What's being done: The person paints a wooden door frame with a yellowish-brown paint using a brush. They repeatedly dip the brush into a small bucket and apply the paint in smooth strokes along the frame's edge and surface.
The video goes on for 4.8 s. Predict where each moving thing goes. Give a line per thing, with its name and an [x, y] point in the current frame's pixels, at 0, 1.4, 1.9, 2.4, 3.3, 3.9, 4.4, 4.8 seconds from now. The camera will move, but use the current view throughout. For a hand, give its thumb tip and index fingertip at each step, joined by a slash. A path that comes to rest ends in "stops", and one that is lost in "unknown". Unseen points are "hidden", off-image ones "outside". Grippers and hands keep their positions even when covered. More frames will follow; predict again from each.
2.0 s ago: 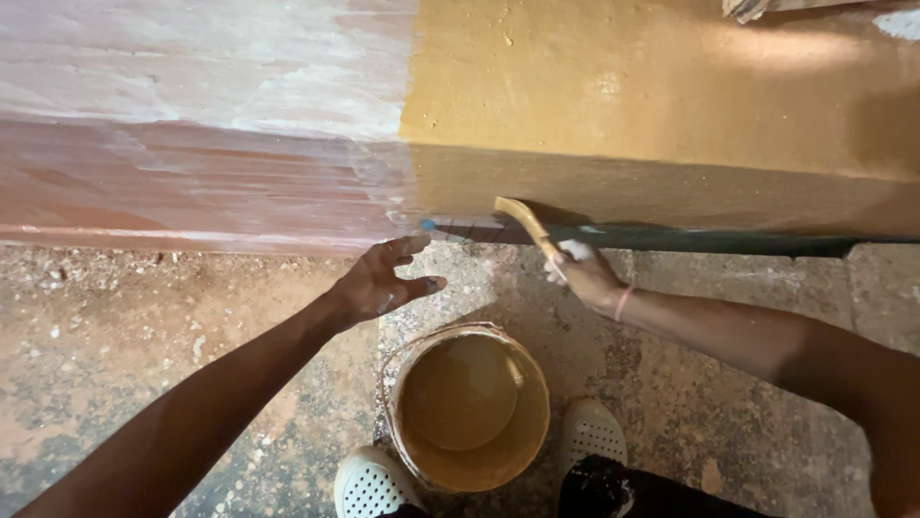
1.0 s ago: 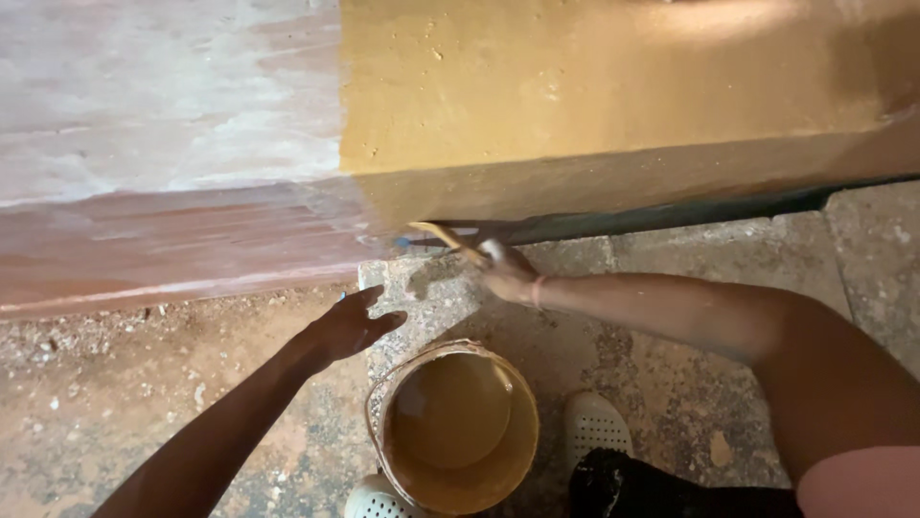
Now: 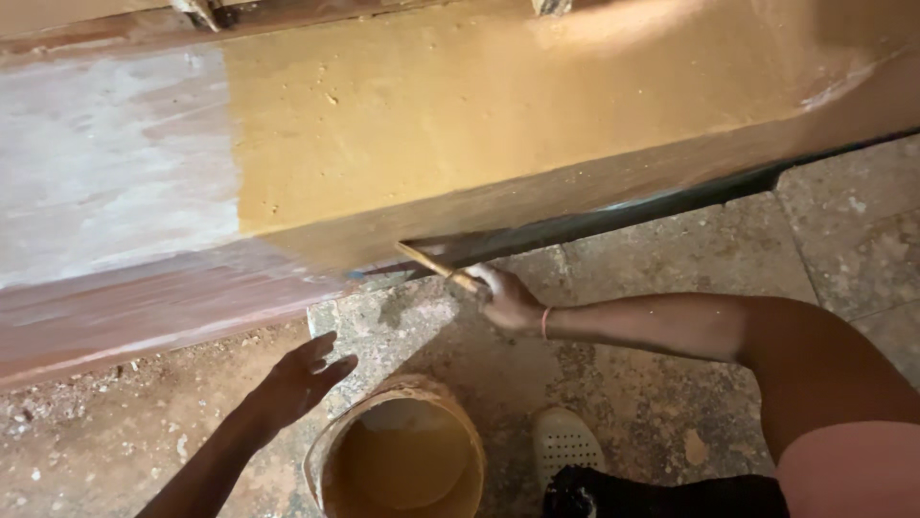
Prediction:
flat paintbrush with pale handle: [448, 273] hidden [430, 448] [463, 380] [438, 430] [418, 507] [489, 469] [434, 245]
left hand: [353, 362]/[330, 336] [308, 409]/[310, 382] [307, 411]/[321, 379] [319, 409]/[323, 374] [334, 440]/[334, 364] [336, 440]/[333, 365] [335, 440]/[331, 367] [305, 330]/[271, 285]
right hand: [475, 294]/[465, 278] [435, 487]/[423, 479] [469, 417]/[452, 412] [489, 318]/[479, 309] [449, 443]/[430, 406] [467, 513]/outside [541, 452]/[509, 482] [458, 247]/[462, 238]

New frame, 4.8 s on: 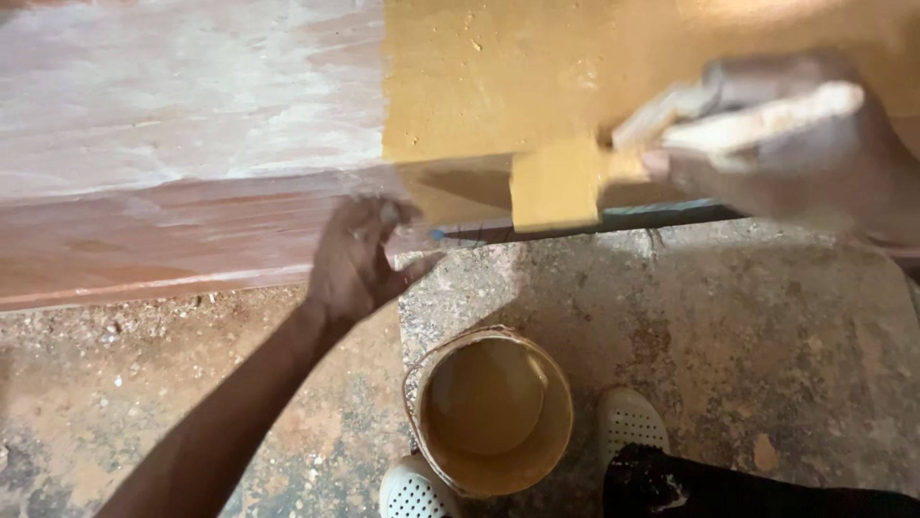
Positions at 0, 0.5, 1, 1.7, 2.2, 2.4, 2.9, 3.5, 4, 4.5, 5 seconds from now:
flat paintbrush with pale handle: [632, 164] [543, 33] [514, 25] [649, 13] [505, 11] outside outside outside outside outside outside
left hand: [443, 254]/[418, 207] [401, 185]/[366, 52] [407, 175]/[373, 52] [410, 174]/[372, 52] [408, 175]/[374, 53] [408, 175]/[374, 54] [407, 171]/[371, 54] [404, 176]/[366, 56] [402, 172]/[367, 58] [401, 172]/[366, 60] [401, 174]/[370, 66]
right hand: [661, 167]/[665, 160] outside outside/[517, 10] outside outside outside outside outside outside outside outside

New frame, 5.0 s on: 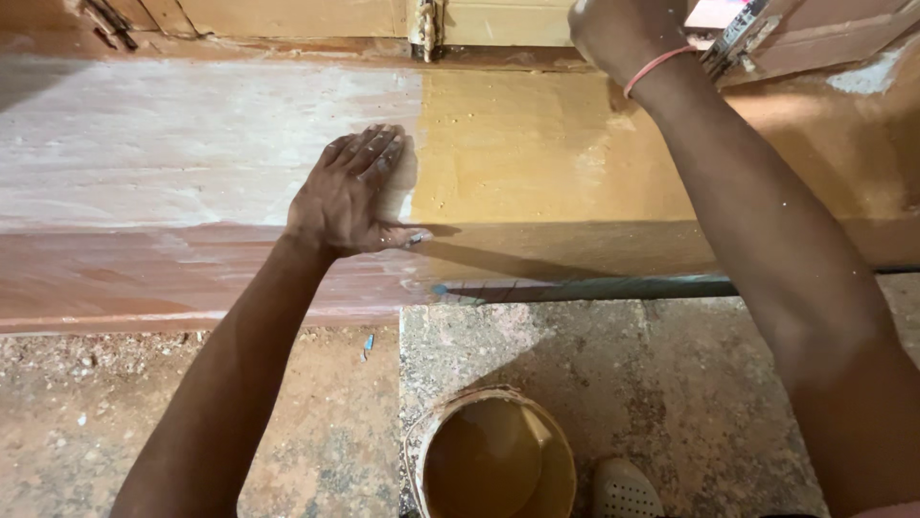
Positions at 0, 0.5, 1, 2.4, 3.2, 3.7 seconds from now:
flat paintbrush with pale handle: [612, 79] [443, 22] [507, 66] [460, 77] [614, 129] [468, 125]
left hand: [417, 231]/[398, 134] [419, 236]/[391, 154] [419, 234]/[390, 154] [384, 180]/[367, 152] [358, 182]/[351, 189] [357, 181]/[355, 186]
right hand: [571, 10]/[588, 18] outside/[464, 19] [496, 15]/[511, 13] [461, 35]/[486, 74] [613, 68]/[624, 103] [473, 86]/[486, 122]

